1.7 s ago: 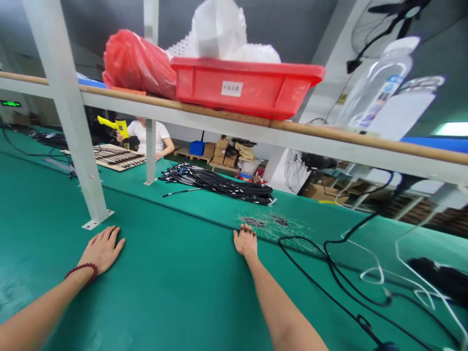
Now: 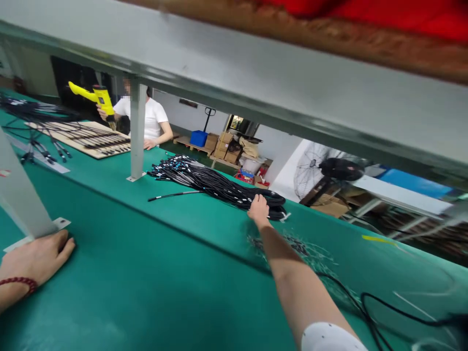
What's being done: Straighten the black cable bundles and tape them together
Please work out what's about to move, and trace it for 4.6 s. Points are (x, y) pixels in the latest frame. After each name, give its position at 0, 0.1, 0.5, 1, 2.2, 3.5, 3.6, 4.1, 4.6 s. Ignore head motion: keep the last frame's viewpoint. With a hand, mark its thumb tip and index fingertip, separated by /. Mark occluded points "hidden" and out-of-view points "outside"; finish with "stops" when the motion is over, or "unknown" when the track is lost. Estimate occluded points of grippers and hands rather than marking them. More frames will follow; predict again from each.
black cable bundle tied with clear plastic: (223, 189) (223, 189) (224, 189) (226, 192) (201, 281) (209, 289) stops
right hand: (249, 207)/(253, 199) (246, 205)/(250, 196) (244, 204)/(248, 198) (243, 204)/(247, 196) (138, 259)/(148, 236) (145, 248)/(147, 229) (144, 248)/(148, 227) (145, 247)/(148, 225) (140, 251)/(143, 232)

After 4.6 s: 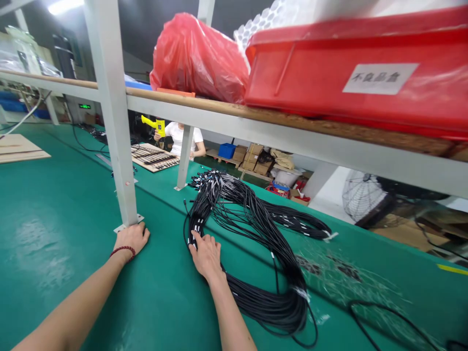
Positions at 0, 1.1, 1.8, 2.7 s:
black cable bundle tied with clear plastic: (250, 285) (245, 291) (184, 313) (189, 306)
left hand: (148, 227)/(144, 233) (146, 227)/(143, 233) (148, 229)/(142, 233) (191, 323)/(186, 312)
right hand: (193, 245)/(194, 231) (276, 283)/(272, 296) outside (194, 345)/outside

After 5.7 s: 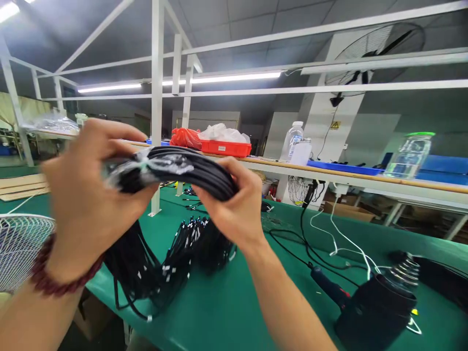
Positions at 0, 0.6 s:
black cable bundle tied with clear plastic: (168, 185) (186, 251)
right hand: (199, 189)/(201, 181) (200, 226)/(200, 216)

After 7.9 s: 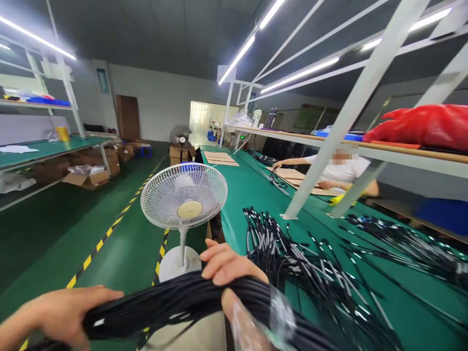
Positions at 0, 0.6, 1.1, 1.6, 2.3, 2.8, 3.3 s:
black cable bundle tied with clear plastic: (234, 297) (290, 289) (281, 298) (239, 268) (274, 302) (304, 316) outside
left hand: outside/(122, 301) (201, 321)/(213, 280) (200, 278)/(207, 273) unknown
right hand: (237, 291)/(226, 284) (327, 276)/(332, 279) (313, 289)/(310, 293) (269, 268)/(267, 273) (315, 299)/(319, 304) (343, 321)/(337, 321) (371, 350)/(370, 350)

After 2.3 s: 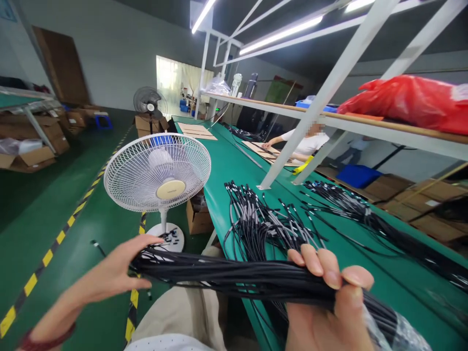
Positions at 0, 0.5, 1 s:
black cable bundle tied with clear plastic: (282, 281) (322, 296) (304, 311)
right hand: (351, 288)/(347, 287) (367, 298)/(355, 296) (403, 327)/(394, 322)

